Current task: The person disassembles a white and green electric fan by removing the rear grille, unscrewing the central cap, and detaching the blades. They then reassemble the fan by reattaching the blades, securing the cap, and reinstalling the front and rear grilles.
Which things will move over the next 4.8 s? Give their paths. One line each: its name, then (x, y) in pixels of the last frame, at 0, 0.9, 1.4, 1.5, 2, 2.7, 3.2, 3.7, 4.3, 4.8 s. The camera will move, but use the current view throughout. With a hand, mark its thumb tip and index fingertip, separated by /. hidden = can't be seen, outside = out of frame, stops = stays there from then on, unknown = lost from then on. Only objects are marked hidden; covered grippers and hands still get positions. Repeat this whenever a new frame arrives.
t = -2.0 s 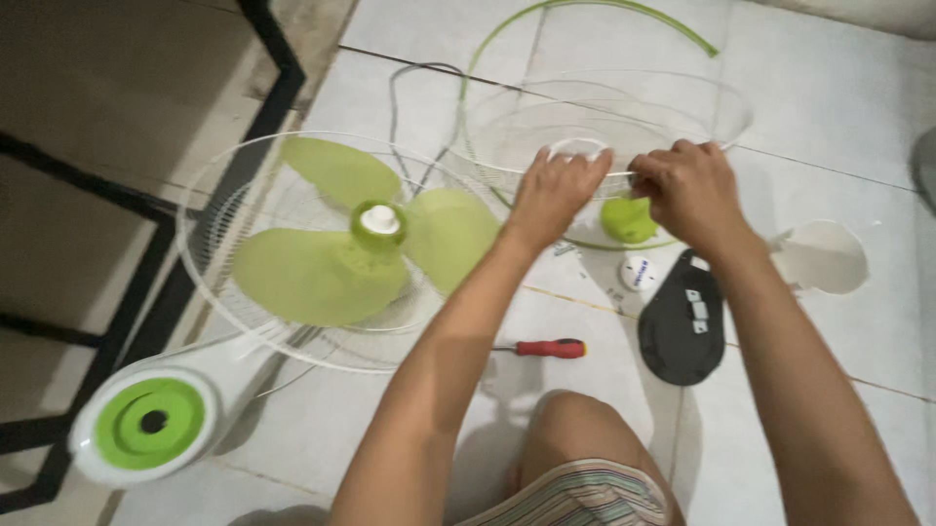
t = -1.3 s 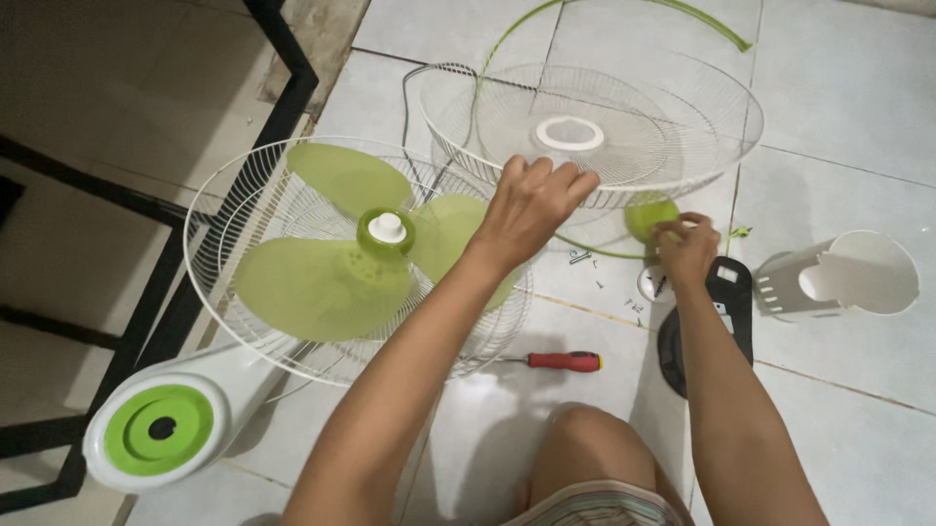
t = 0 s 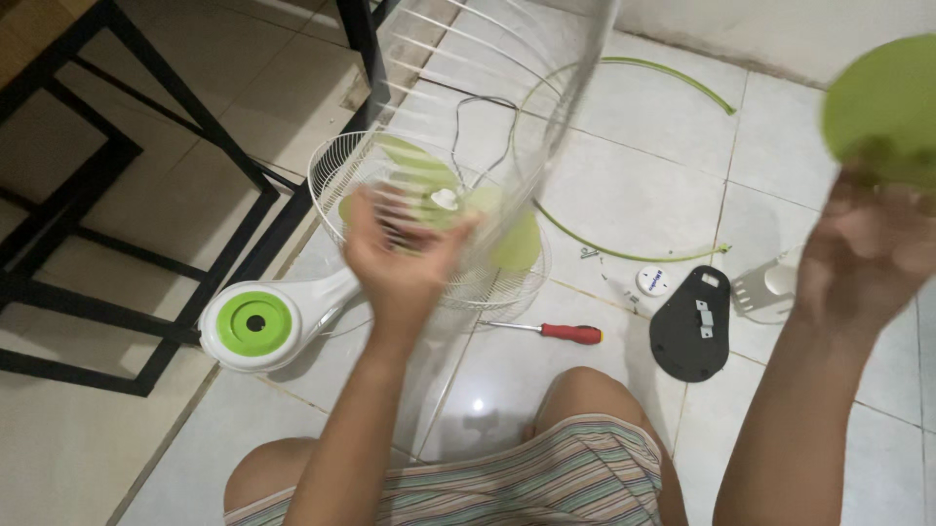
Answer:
white wire front fan grille: (490, 124) (549, 189) (563, 192) (566, 193) (562, 190) (698, 242) (572, 216) (637, 205) (621, 202) (611, 210)
round green grille center cap: (885, 110) (611, 206) (619, 228) (616, 229) (618, 232) (689, 202) (564, 209) (625, 189) (616, 174) (617, 170)
left hand: (461, 229)/(415, 215) (375, 296)/(408, 303) (383, 300)/(418, 289) (382, 298)/(416, 286) (384, 300)/(419, 300) (666, 390)/(610, 362) (537, 357)/(516, 350) (564, 293)/(534, 257) (568, 254)/(532, 235) (567, 283)/(535, 259)
right hand: (911, 181)/(903, 168) (645, 229)/(673, 196) (574, 280)/(666, 230) (573, 283)/(665, 233) (578, 289)/(650, 212) (765, 247)/(710, 212) (646, 253)/(581, 225) (707, 244)/(655, 212) (666, 228)/(635, 213) (739, 283)/(707, 276)

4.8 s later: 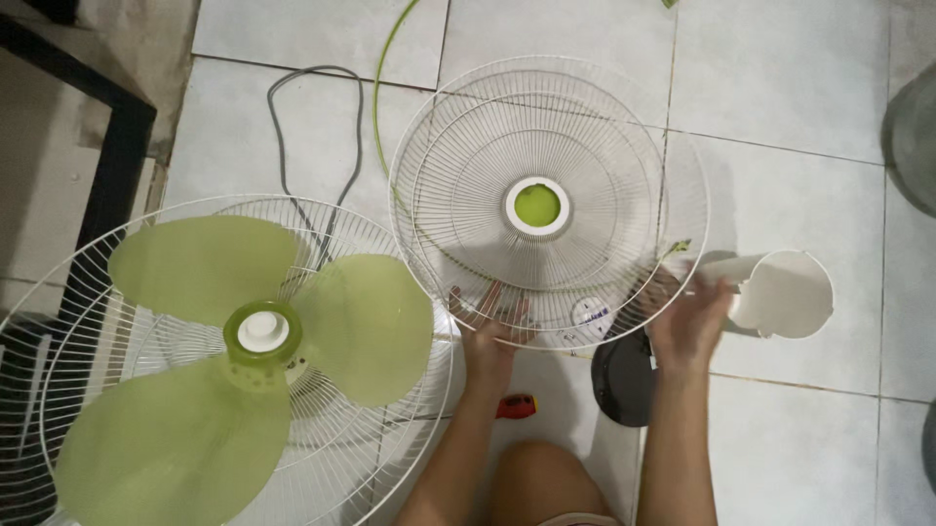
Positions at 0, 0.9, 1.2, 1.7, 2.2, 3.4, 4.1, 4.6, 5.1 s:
white wire front fan grille: (547, 202) (556, 200) (552, 207) (564, 206) (562, 206) (565, 204) (564, 205) (563, 206) (572, 218)
left hand: (505, 330)/(457, 285) (476, 313)/(470, 283) (547, 358)/(501, 312) (583, 367)/(536, 316) (571, 357)/(525, 319) (504, 324)/(477, 277) (487, 312)/(470, 273) (485, 313)/(470, 274) (478, 325)/(469, 288)
right hand: (723, 279)/(680, 262) (702, 255)/(732, 199) (695, 206)/(704, 157) (613, 165)/(614, 155) (552, 221)/(558, 225) (571, 193)/(571, 180) (556, 193)/(556, 191) (562, 213)/(555, 207) (579, 262)/(576, 240)

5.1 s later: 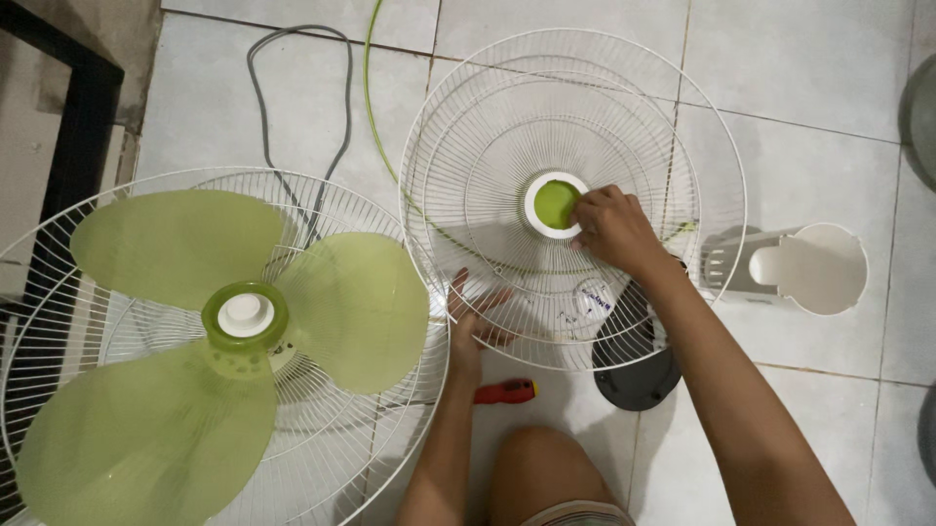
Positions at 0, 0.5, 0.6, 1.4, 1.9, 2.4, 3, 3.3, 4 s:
right hand: (576, 245)/(573, 221) (565, 244)/(575, 221) (563, 244)/(573, 221) (561, 239)/(570, 208) (558, 225)/(561, 167) (559, 233)/(560, 169) (560, 182)/(562, 176) (558, 180)/(559, 174) (568, 237)/(554, 174)

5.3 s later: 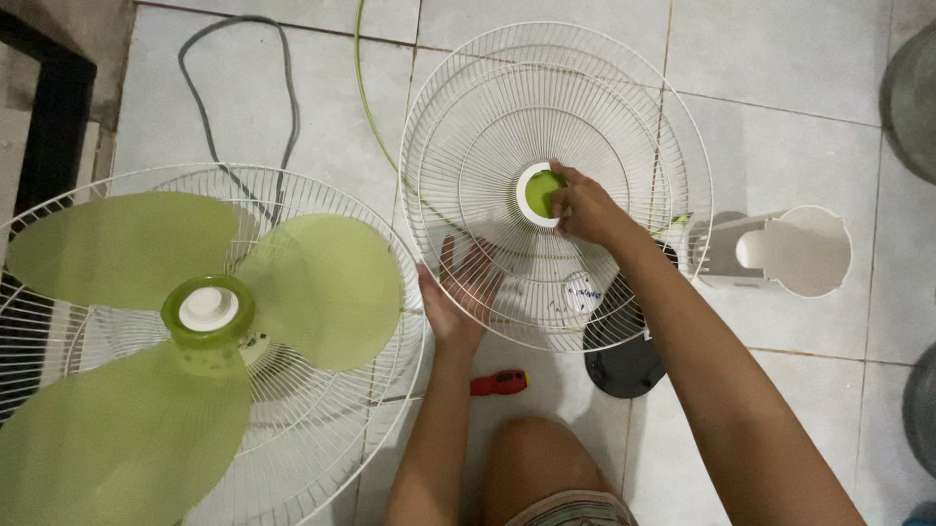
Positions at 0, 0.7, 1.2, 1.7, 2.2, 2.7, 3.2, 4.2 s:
white wire front fan grille: (553, 187) (553, 190) (491, 158) (482, 174) (370, 401) outside outside (320, 477)
round green grille center cap: (544, 194) (544, 194) (544, 194) (521, 222) (343, 340) (320, 278) (327, 200) (499, 326)
left hand: (423, 265)/(454, 237) (448, 304)/(432, 254) (376, 360)/(340, 267) (323, 341)/(312, 246) outside/(124, 405) outside outside outside/(197, 515)
right hand: (559, 232)/(561, 221) (558, 188)/(548, 177) (798, 229)/(790, 214) (615, 189)/(610, 181) (519, 224)/(512, 214) (416, 237)/(409, 225) (396, 189)/(390, 183) (499, 328)/(474, 332)

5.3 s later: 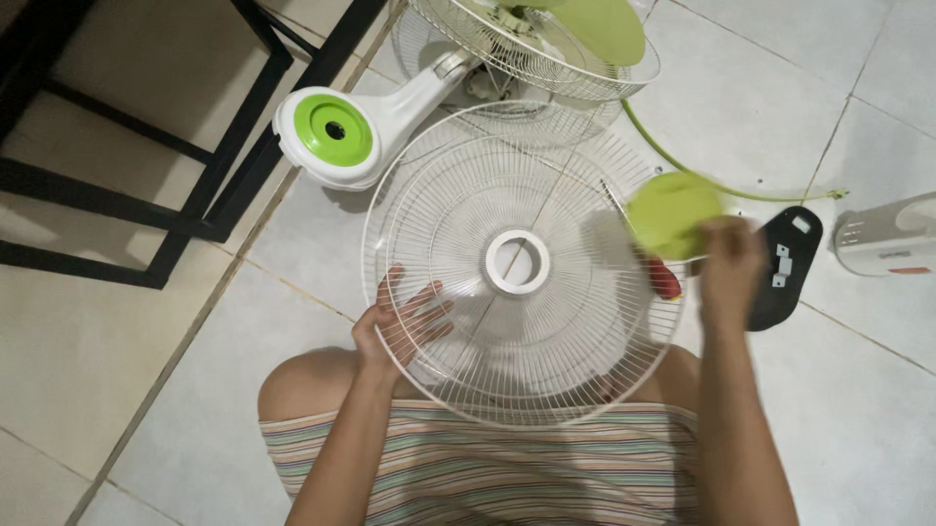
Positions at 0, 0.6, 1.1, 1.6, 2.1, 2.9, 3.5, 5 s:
white wire front fan grille: (522, 264) (583, 181) (516, 260) (505, 240) (510, 232) (510, 223) (508, 222) (546, 235)
round green grille center cap: (676, 215) (770, 222) (633, 294) (644, 303) (541, 242) (542, 232) (551, 222) (563, 235)
left hand: (388, 311)/(398, 267) (400, 289)/(382, 207) (363, 264)/(395, 243) (380, 271)/(416, 254) (425, 241)/(436, 203) (504, 247)/(497, 205) (504, 241)/(494, 198) (470, 199)/(433, 190)
right hand: (716, 223)/(710, 227) (799, 196)/(800, 160) (649, 279)/(657, 230) (660, 282)/(646, 274) (567, 251)/(550, 237) (519, 262)/(546, 197) (509, 242)/(555, 193) (541, 255)/(562, 193)

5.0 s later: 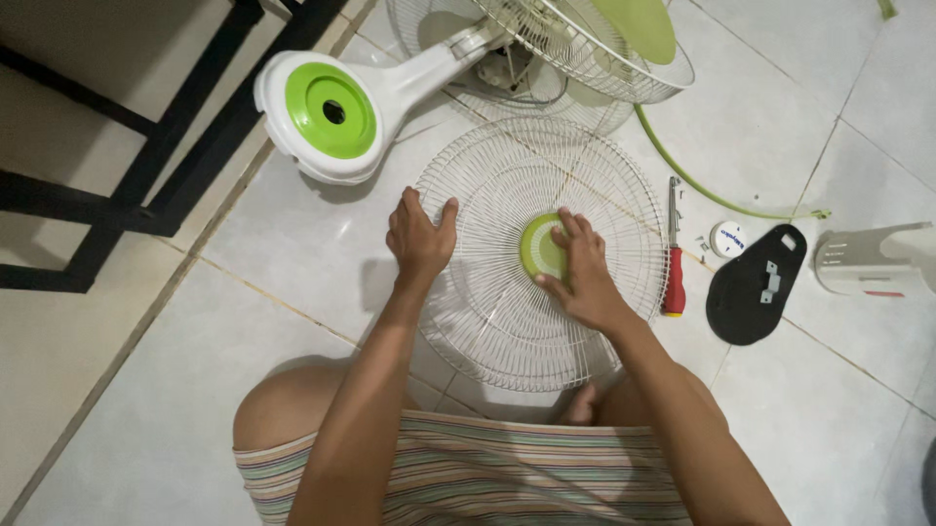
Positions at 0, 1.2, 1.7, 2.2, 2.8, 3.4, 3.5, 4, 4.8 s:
white wire front fan grille: (538, 254) (541, 264) (573, 280) (562, 284) (529, 265) (530, 261) (531, 259) (526, 257) (504, 268)
round green grille center cap: (550, 248) (554, 262) (582, 255) (589, 251) (583, 256) (613, 255) (615, 253) (619, 252) (573, 258)
left hand: (455, 205)/(412, 190) (460, 208)/(421, 179) (445, 207)/(433, 208) (445, 208)/(436, 214) (448, 214)/(471, 207) (540, 261)/(564, 248) (540, 264)/(563, 250) (540, 263)/(559, 252) (541, 252)/(554, 250)
right hand: (534, 279)/(563, 213) (645, 287)/(648, 283) (699, 250)/(732, 243) (671, 243)/(702, 231) (568, 292)/(585, 233) (609, 286)/(621, 236) (600, 285)/(618, 238) (599, 283)/(617, 241) (599, 267)/(609, 225)

